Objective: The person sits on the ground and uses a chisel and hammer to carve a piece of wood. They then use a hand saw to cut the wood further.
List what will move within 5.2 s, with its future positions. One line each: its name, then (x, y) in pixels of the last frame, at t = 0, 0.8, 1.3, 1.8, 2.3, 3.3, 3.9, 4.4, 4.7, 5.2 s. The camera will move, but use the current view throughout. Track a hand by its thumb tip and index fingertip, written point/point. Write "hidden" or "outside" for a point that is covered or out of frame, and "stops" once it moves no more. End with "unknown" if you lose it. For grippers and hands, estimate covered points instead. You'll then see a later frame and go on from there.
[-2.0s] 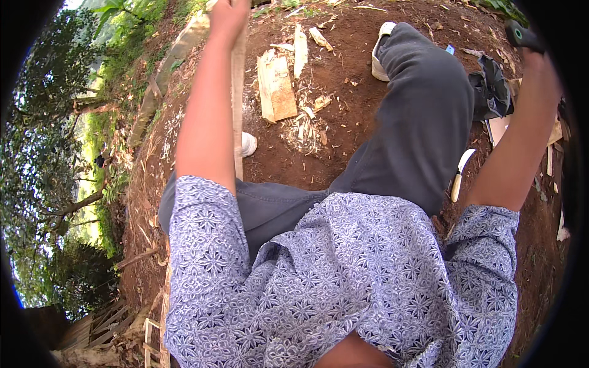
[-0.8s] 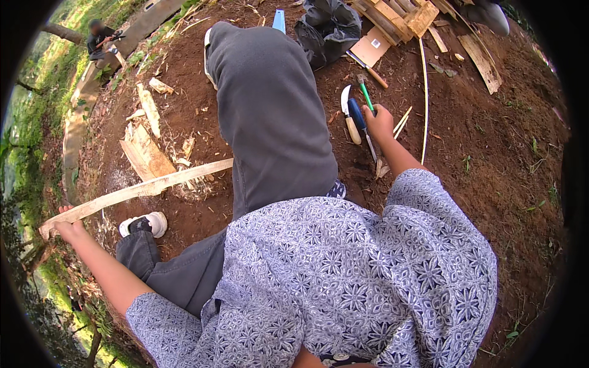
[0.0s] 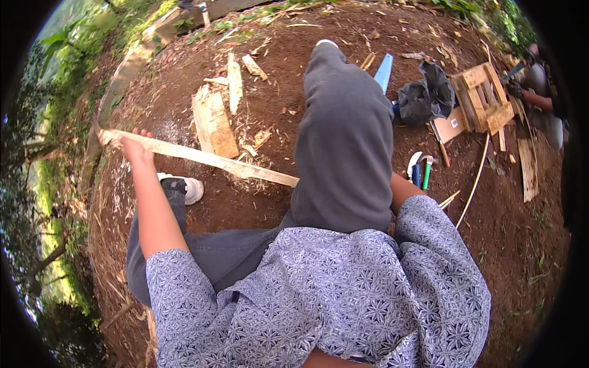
long wooden stick: (198, 156) (234, 148) (241, 139) (234, 145) (235, 141) (233, 145) (232, 146) (229, 145) (231, 139) (227, 154)
red-handled hand saw: (382, 78) (435, 105) (271, 31) (177, 133) (178, 137) (175, 143) (165, 127) (163, 136) (168, 124) (163, 141)
left hand: (121, 137)/(136, 129) (195, 126)/(193, 138) (201, 123)/(196, 135) (199, 130)/(196, 140) (200, 129)/(196, 140) (203, 134)/(205, 141) (200, 134)/(204, 140) (201, 134)/(205, 141) (203, 131)/(206, 138) (197, 144)/(200, 153)
right hand: (348, 139)/(353, 129) (425, 124)/(424, 113) (398, 102)/(385, 118) (181, 143)/(193, 147) (179, 154)/(193, 155) (174, 164)/(189, 164) (158, 140)/(164, 136) (155, 147)/(171, 142) (146, 138)/(155, 123) (144, 142)/(144, 141)

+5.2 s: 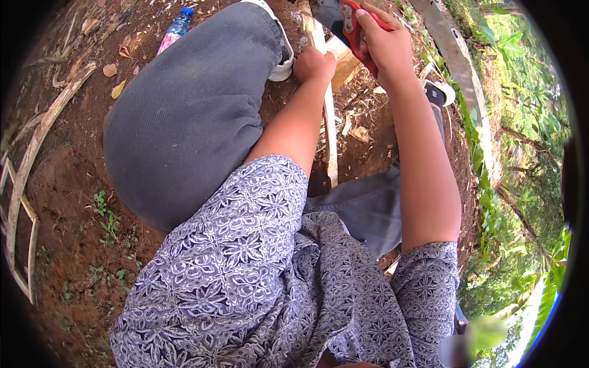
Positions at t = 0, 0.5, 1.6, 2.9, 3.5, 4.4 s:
long wooden stick: (328, 92) (337, 90) (351, 100) (355, 92) (351, 85) (334, 82)
red-handled hand saw: (337, 17) (341, 13) (376, 25) (398, 41) (421, 7) outside
thick wooden block: (342, 63) (342, 63) (369, 95) stops
left hand: (330, 52)/(316, 55) (334, 46)/(322, 53) (330, 115)/(336, 87) (363, 55)/(343, 52) (364, 61)/(364, 52) (346, 45)/(339, 50)
right hand: (361, 9)/(353, 4) (359, 9)/(360, 2) (395, 0)/(385, 2) (433, 56)/(430, 47) (498, 24)/(488, 25) (446, 17)/(435, 20)

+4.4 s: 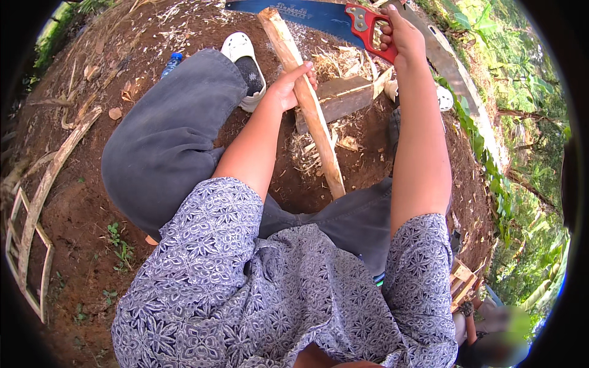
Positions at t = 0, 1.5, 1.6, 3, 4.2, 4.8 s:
long wooden stick: (308, 101) (320, 109) (322, 109) (322, 117) stops
red-handled hand saw: (318, 17) (352, 63) (350, 64) (312, 49) (308, 37) (313, 47)
left hand: (311, 64)/(307, 71) (322, 87)/(298, 83) (322, 86)/(300, 83) (325, 86)/(306, 84) (328, 84)/(313, 77) (331, 90)/(313, 82)
right hand: (388, 10)/(381, 17) (376, 82)/(375, 67) (372, 85)/(371, 70) (322, 68)/(319, 57) (304, 36)/(302, 31) (307, 47)/(302, 40)

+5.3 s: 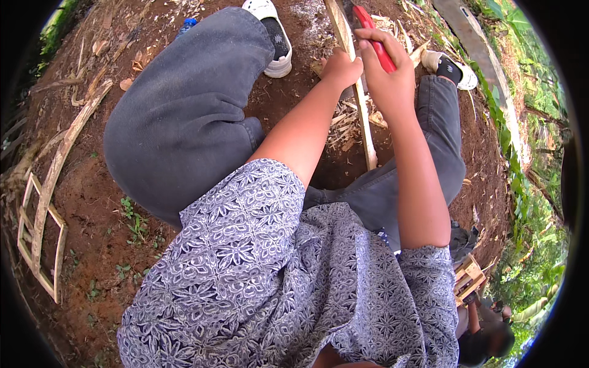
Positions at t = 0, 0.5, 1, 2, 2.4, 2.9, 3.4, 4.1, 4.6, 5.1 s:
red-handled hand saw: (353, 14) (368, 34) (383, 59) (376, 44) (372, 40) (369, 34) (362, 26) (366, 28) (370, 29) (385, 56)
right hand: (363, 43)/(360, 34) outside (402, 113)/(400, 103) (399, 85)/(396, 76) outside (391, 55)/(389, 47) (375, 48)/(370, 40) outside (372, 27)/(369, 23) (405, 98)/(402, 90)

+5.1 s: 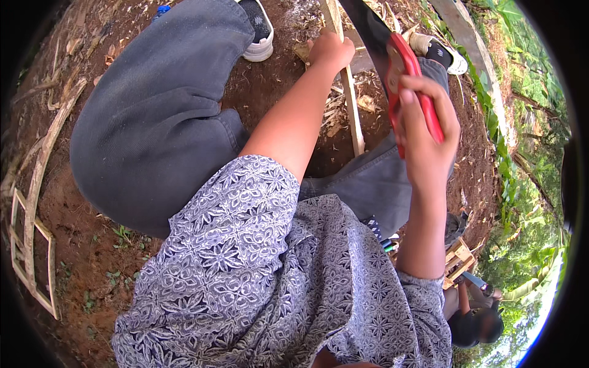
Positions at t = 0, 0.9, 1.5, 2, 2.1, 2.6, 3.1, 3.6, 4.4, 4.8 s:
red-handled hand saw: (379, 41) (386, 58) outside (352, 8) (349, 0) (386, 61) (366, 33) (350, 13) (348, 12) (349, 8)
right hand: (400, 87)/(397, 78) (414, 120)/(412, 110) outside outside outside (411, 122)/(409, 112) outside (359, 13)/(356, 10) (361, 18)/(359, 14) (358, 5)/(354, 0)

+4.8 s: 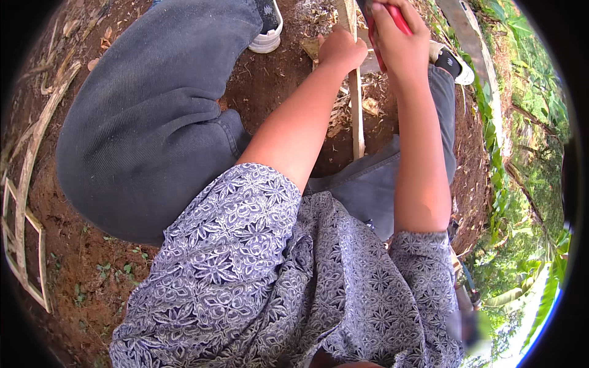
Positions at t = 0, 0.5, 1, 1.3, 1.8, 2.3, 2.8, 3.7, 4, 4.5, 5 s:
long wooden stick: (354, 75) (353, 66) (353, 62) (354, 65) (350, 59) (352, 64) (348, 64) (356, 64) (350, 64) (357, 64) (353, 60)
red-handled hand saw: (368, 9) outside (414, 92) outside (410, 75) outside (367, 0) outside outside outside (403, 71)
right hand: (378, 8)/(374, 2) outside (424, 174)/(422, 169) outside (421, 147)/(418, 141) outside (383, 42)/(380, 36) outside (375, 28)/(372, 22) outside (418, 142)/(417, 136)

